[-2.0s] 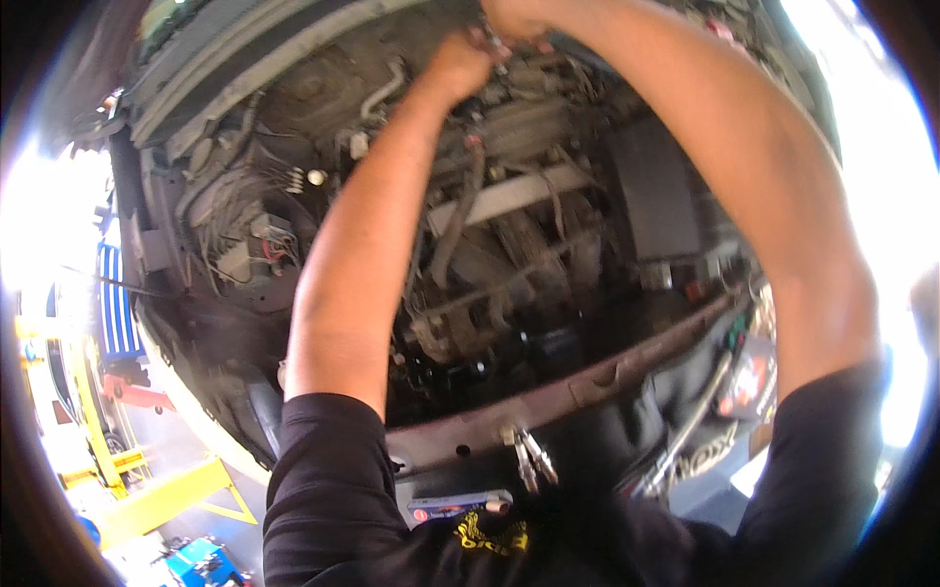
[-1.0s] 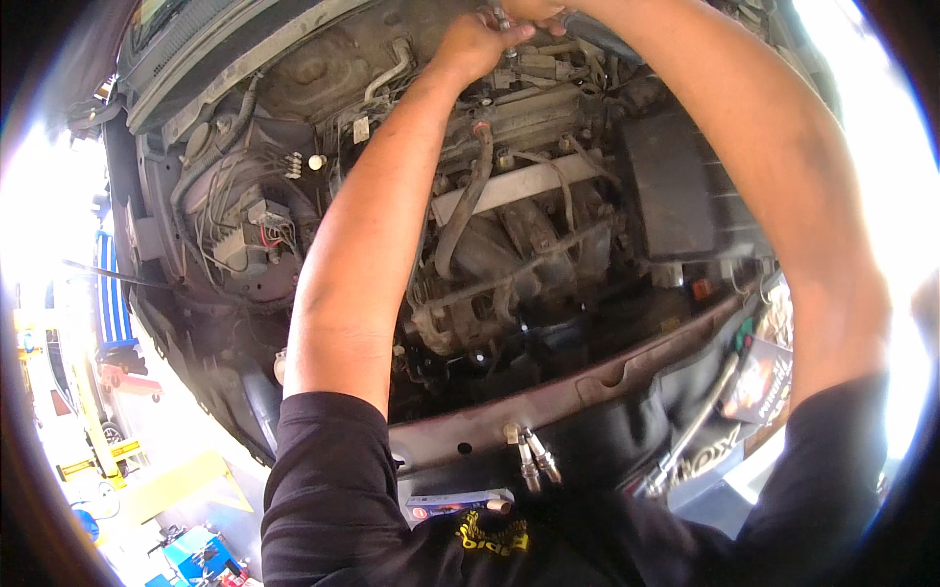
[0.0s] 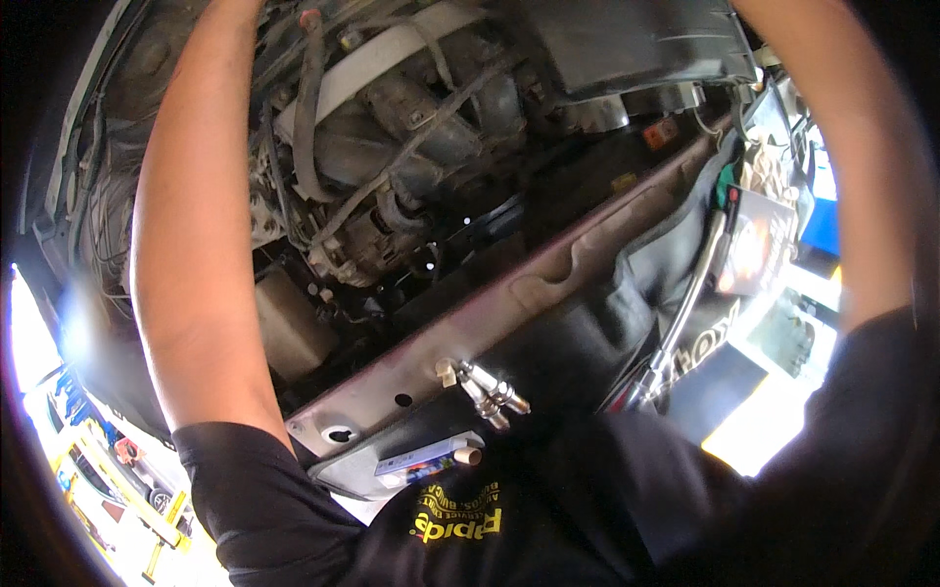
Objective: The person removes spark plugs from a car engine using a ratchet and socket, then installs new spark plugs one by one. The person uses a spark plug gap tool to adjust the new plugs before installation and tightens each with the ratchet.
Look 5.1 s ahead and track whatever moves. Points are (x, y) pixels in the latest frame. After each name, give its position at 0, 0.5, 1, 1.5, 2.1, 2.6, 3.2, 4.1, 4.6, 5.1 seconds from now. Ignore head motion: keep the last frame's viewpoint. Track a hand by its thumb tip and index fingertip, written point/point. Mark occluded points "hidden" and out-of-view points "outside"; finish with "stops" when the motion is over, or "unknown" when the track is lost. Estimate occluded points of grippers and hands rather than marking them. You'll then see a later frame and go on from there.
ratchet with blue-black handle: hidden hidden hidden hidden (833, 289) (806, 247) (796, 224) (786, 245) (818, 259) hidden
short chrome extension with socket: hidden hidden hidden hidden (802, 264) (786, 203) (774, 183) (768, 177) (804, 192) hidden

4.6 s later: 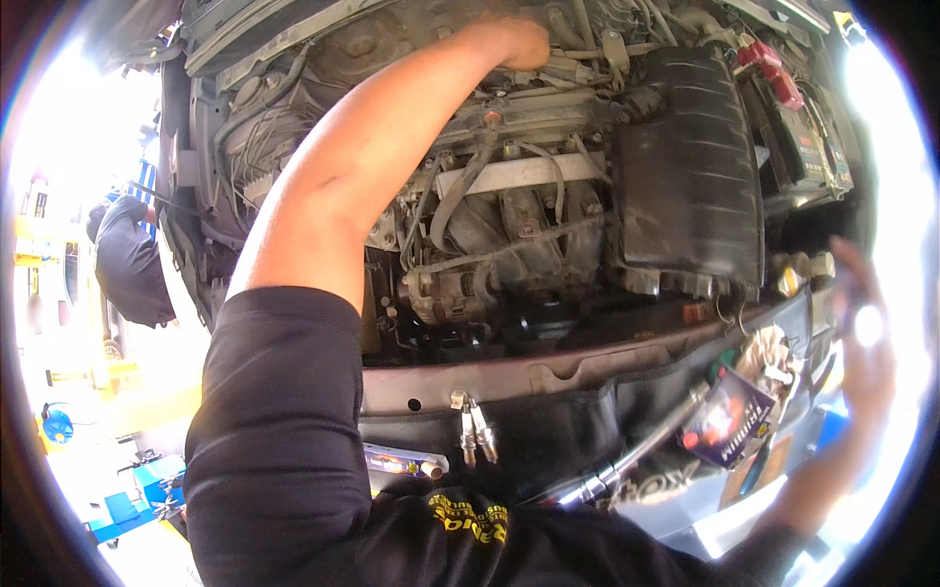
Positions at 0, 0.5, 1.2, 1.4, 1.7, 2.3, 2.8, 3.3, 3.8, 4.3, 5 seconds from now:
small metal bolt: hidden hidden hidden hidden hidden (478, 38) (456, 125) hidden hidden hidden hidden
black ignition coil: hidden (573, 68) (562, 73) (557, 73) (558, 72) (560, 67) (564, 68) (554, 67) (556, 65) (560, 42) (592, 35)
left hand: (520, 54)/(520, 56) (528, 59)/(530, 57) (527, 61)/(525, 60) (530, 56)/(520, 55) (544, 47)/(529, 43) (470, 27)/(480, 35) (445, 117)/(451, 122) (544, 62)/(540, 60) (556, 53)/(556, 51) (558, 32)/(551, 44) (562, 46)/(557, 25)
right hand: (834, 283)/(838, 244) (591, 49)/(593, 33) (563, 83)/(568, 60) (560, 84)/(567, 63) (558, 83)/(564, 62) (561, 77)/(563, 59) (564, 75)/(567, 55) (552, 84)/(564, 51) (549, 83)/(566, 52) (548, 62)/(561, 33) (592, 18)/(603, 22)

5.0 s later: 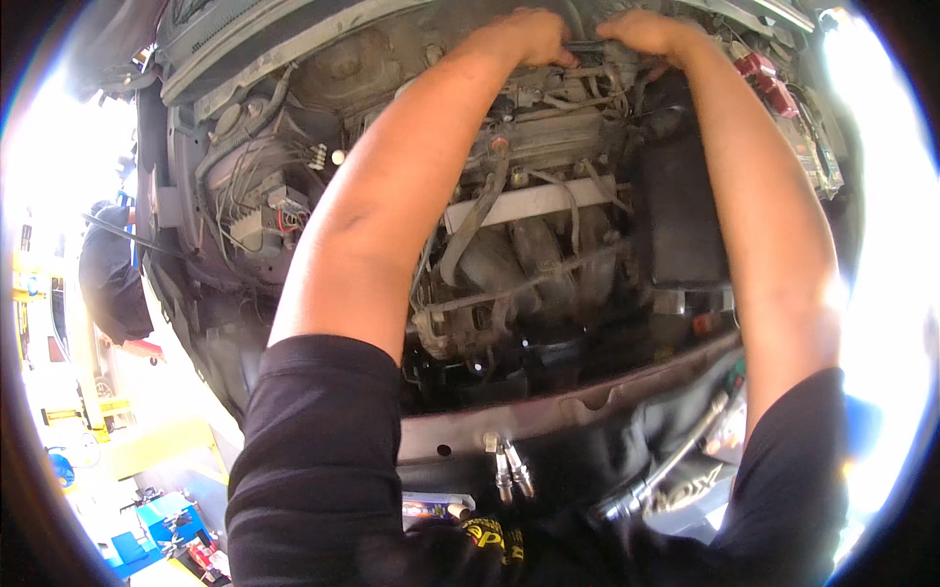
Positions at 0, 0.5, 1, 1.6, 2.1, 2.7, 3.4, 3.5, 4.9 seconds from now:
ratchet with blue-black handle: hidden hidden hidden (784, 426) (784, 426) (784, 426) (784, 426) (782, 430) (658, 513)
short chrome extension with socket: hidden hidden hidden hidden (784, 371) (784, 371) (784, 371) (784, 371) (624, 490)
small metal bolt: hidden (499, 63) outside hidden hidden hidden hidden hidden hidden
black ignition coil: (599, 51) (557, 61) (588, 47) hidden hidden hidden hidden hidden hidden
left hand: (567, 62)/(559, 40) (509, 53)/(517, 49) outside outside (426, 517)/(428, 504) (395, 521)/(396, 509) (601, 559)/(610, 542) (609, 559)/(619, 542) (624, 516)/(614, 487)
right hand: (600, 34)/(608, 37) (583, 52)/(601, 32) (624, 53)/(629, 22) (861, 442)/(878, 389) (727, 496)/(736, 489) (616, 531)/(628, 512) (787, 455)/(795, 445) (783, 451)/(794, 438) (658, 526)/(680, 472)

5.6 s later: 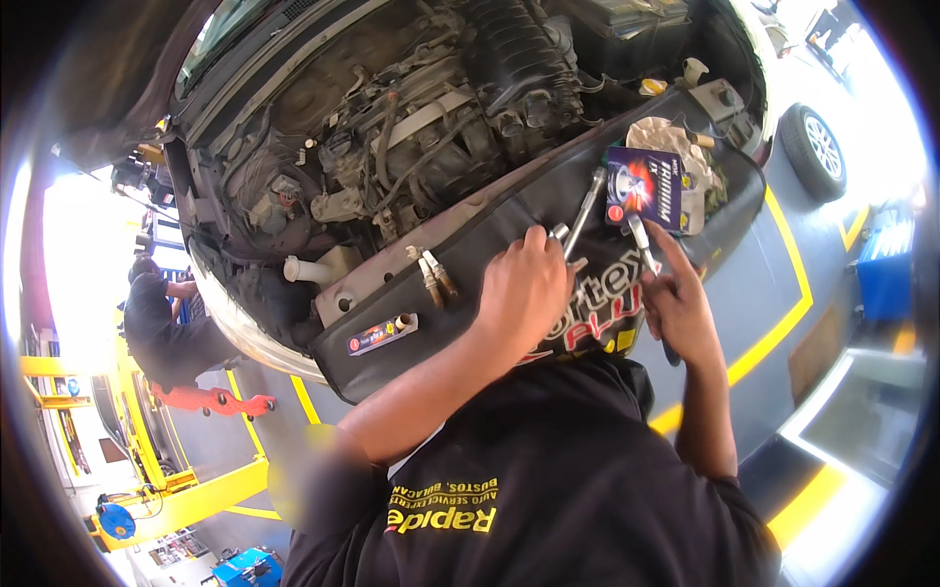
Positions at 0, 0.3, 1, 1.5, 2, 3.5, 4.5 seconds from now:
ratchet with blue-black handle: (654, 279) (681, 238) (624, 201) outside outside (428, 37) (388, 45)
short chrome extension with socket: (552, 242) (548, 263) stops
long chrome extension with spark plug socket: (573, 235) (545, 232) (458, 287) outside (415, 26) (431, 47) hidden
left hand: (567, 272)/(549, 266) (529, 275)/(540, 275) (425, 298)/(480, 320) outside (427, 32)/(427, 29) (438, 38)/(427, 31) (390, 45)/(379, 44)
right hand: (648, 283)/(650, 230) (671, 244)/(672, 177) (620, 231)/(552, 135) outside outside (431, 52)/(431, 38) (404, 20)/(419, 29)

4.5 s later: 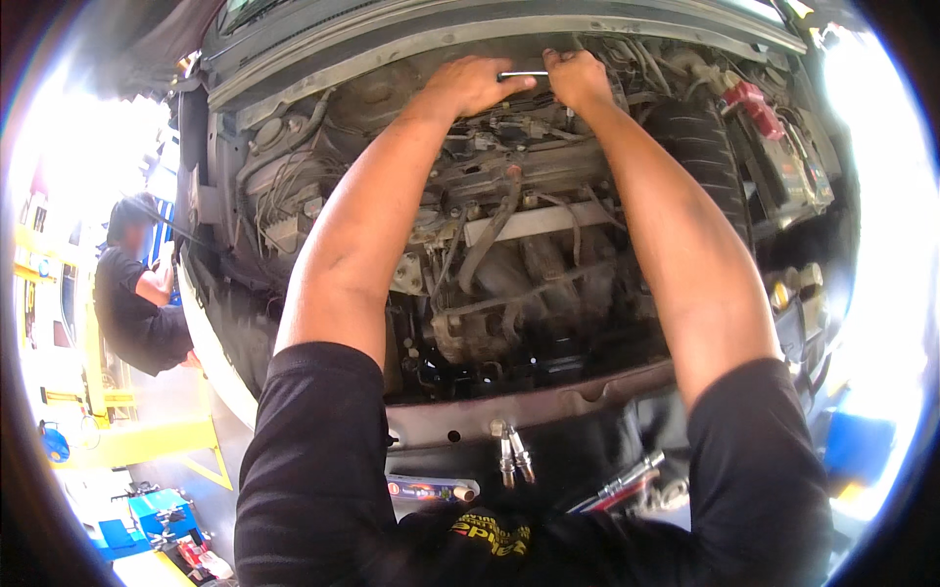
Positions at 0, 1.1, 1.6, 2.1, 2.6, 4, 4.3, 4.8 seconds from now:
ratchet with blue-black handle: (511, 75) (501, 86) (529, 87) (519, 67) (516, 94) (484, 68) (479, 96) (479, 72)
left hand: (523, 84)/(502, 70) (519, 87)/(484, 98) (543, 93)/(507, 102) (530, 72)/(506, 65) (523, 105)/(498, 103) (471, 71)/(467, 56) (495, 112)/(476, 87) (462, 81)/(460, 64)
right hand: (546, 55)/(555, 73) (520, 70)/(519, 72) (533, 59)/(529, 70) (558, 62)/(555, 68) (542, 58)/(535, 66) (539, 56)/(536, 62) (520, 63)/(516, 63) (518, 58)/(519, 64)

